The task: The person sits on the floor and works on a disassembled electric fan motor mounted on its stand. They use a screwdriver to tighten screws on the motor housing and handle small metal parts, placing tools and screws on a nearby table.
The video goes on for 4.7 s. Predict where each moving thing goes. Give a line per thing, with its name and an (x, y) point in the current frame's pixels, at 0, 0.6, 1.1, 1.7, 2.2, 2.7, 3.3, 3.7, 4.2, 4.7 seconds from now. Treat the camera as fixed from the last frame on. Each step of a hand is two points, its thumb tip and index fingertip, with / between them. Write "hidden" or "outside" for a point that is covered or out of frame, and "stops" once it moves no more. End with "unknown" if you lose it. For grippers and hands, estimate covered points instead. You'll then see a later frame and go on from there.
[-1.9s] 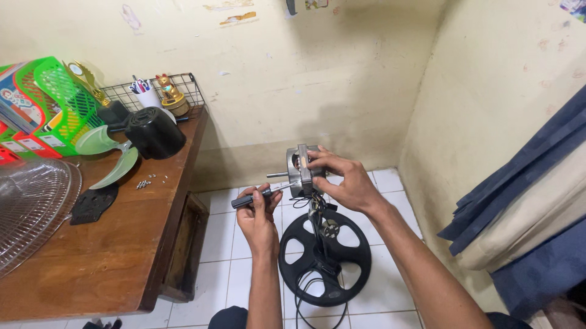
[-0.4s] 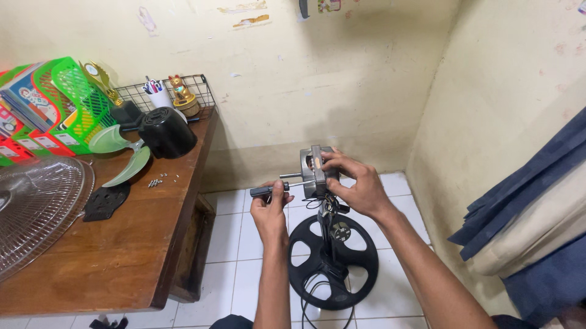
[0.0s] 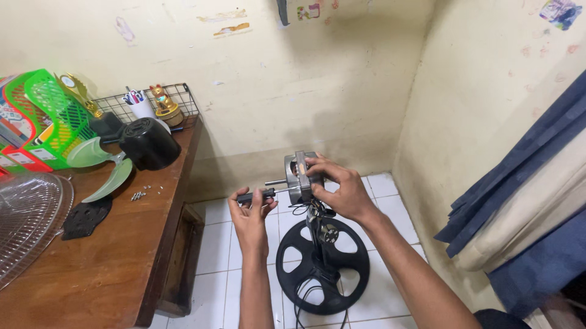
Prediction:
left hand: (256, 192)/(248, 188) (250, 196)/(238, 188) (252, 195)/(240, 188) (248, 198)/(241, 188) (248, 193)/(235, 182) (248, 194)/(234, 186) (247, 195)/(230, 187) (241, 189)/(235, 190) (243, 192)/(238, 178) (251, 190)/(241, 180)

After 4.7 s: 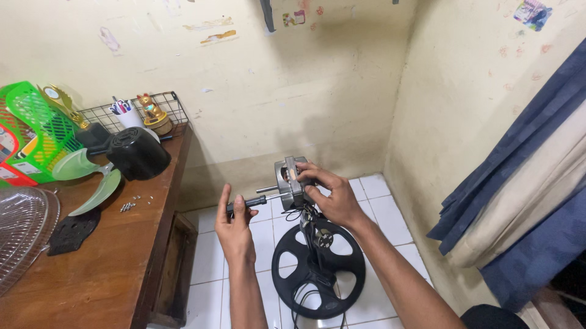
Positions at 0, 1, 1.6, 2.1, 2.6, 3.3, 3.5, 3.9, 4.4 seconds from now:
left hand: (241, 197)/(232, 187) (228, 198)/(229, 184) (241, 208)/(229, 194) (238, 200)/(232, 191) (233, 203)/(231, 191) (239, 202)/(233, 191) (241, 197)/(231, 189) (242, 206)/(221, 189) (238, 194)/(224, 185)

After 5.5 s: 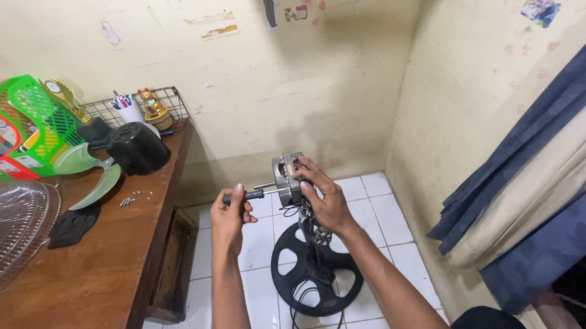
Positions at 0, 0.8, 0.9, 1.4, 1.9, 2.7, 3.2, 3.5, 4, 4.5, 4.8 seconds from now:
black-handled screwdriver: (255, 195) (262, 205) (262, 205) (262, 200) (265, 198) (263, 198) (261, 200) (261, 199) (258, 204) (238, 172) (272, 147)
left hand: (240, 187)/(245, 197) (257, 198)/(266, 216) (260, 196)/(266, 218) (264, 203)/(262, 210) (269, 200)/(258, 213) (269, 197)/(260, 207) (270, 206)/(252, 209) (270, 206)/(248, 206) (269, 206)/(254, 211) (248, 173)/(249, 172) (280, 147)/(282, 142)
right hand: (303, 184)/(295, 176) (303, 185)/(295, 178) (304, 185)/(295, 178) (294, 198)/(294, 176) (291, 200)/(295, 176) (290, 201)/(294, 179) (289, 200)/(295, 177) (290, 199)/(295, 177) (288, 202)/(294, 178) (286, 204)/(299, 176) (299, 203)/(310, 151)

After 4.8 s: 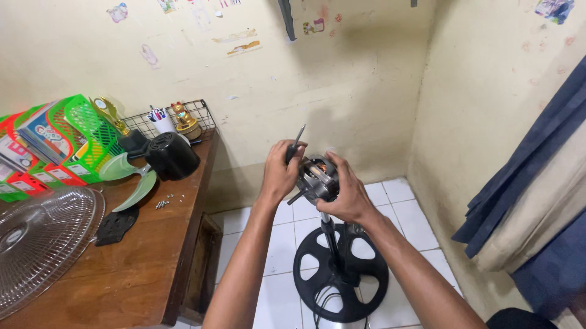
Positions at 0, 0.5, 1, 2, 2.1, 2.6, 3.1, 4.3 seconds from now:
black-handled screwdriver: (293, 149) (299, 160) (296, 164) (274, 223) (285, 245) (276, 278) (217, 274) (162, 233)
left hand: (300, 148)/(302, 144) (303, 161)/(300, 166) (301, 163)/(299, 169) (280, 215)/(295, 207) (291, 236)/(308, 226) (284, 271)/(300, 261) (217, 280)/(213, 267) (170, 241)/(164, 234)
right hand: (319, 201)/(328, 152) (330, 202)/(316, 158) (333, 199)/(315, 155) (313, 239)/(314, 204) (307, 260)/(307, 238) (295, 292)/(292, 284) (236, 287)/(236, 277) (174, 233)/(179, 236)

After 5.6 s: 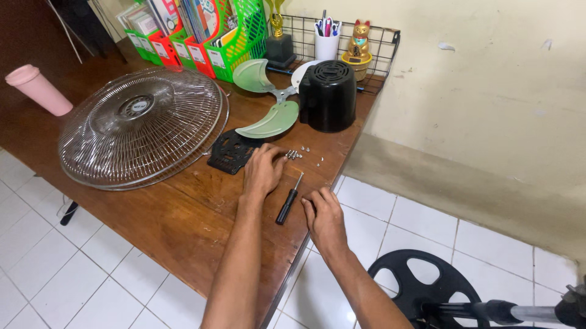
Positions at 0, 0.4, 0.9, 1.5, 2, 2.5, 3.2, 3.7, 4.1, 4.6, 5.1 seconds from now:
small silver bolt: (287, 156) (276, 151) (256, 181) outside outside outside outside outside outside outside outside
left hand: (284, 159)/(282, 150) (274, 154)/(271, 151) (246, 182)/(255, 181) outside outside outside outside outside outside outside outside
right hand: (303, 201)/(308, 201) (304, 200)/(308, 200) (301, 258)/(303, 243) outside outside outside outside outside outside outside outside

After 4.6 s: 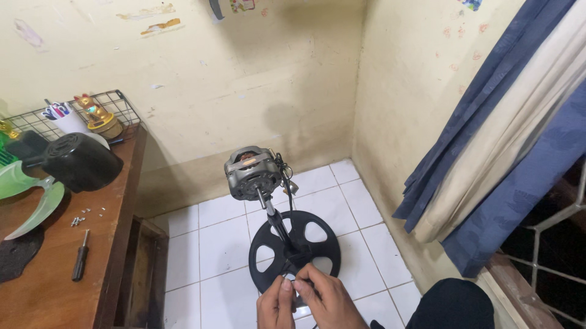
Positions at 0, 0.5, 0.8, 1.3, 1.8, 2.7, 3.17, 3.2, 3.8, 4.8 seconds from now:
small silver bolt: (292, 281) (296, 282) (293, 280) (293, 285) (285, 285) (289, 286) (280, 285) (280, 285) (288, 282) (270, 289)
left hand: (285, 281)/(294, 292) (295, 287)/(292, 281) (292, 283)/(290, 282) (290, 286)/(287, 282) (276, 281)/(285, 293) (282, 281)/(288, 291) (270, 268)/(284, 292) (270, 267)/(284, 294) (287, 289)/(288, 279) (262, 276)/(270, 292)
right hand: (297, 281)/(302, 287) (301, 275)/(303, 283) (298, 279)/(300, 282) (298, 276)/(302, 289) (290, 290)/(294, 292) (294, 285)/(295, 287) (285, 285)/(289, 281) (285, 285)/(288, 280) (293, 280)/(296, 278) (276, 298)/(275, 290)

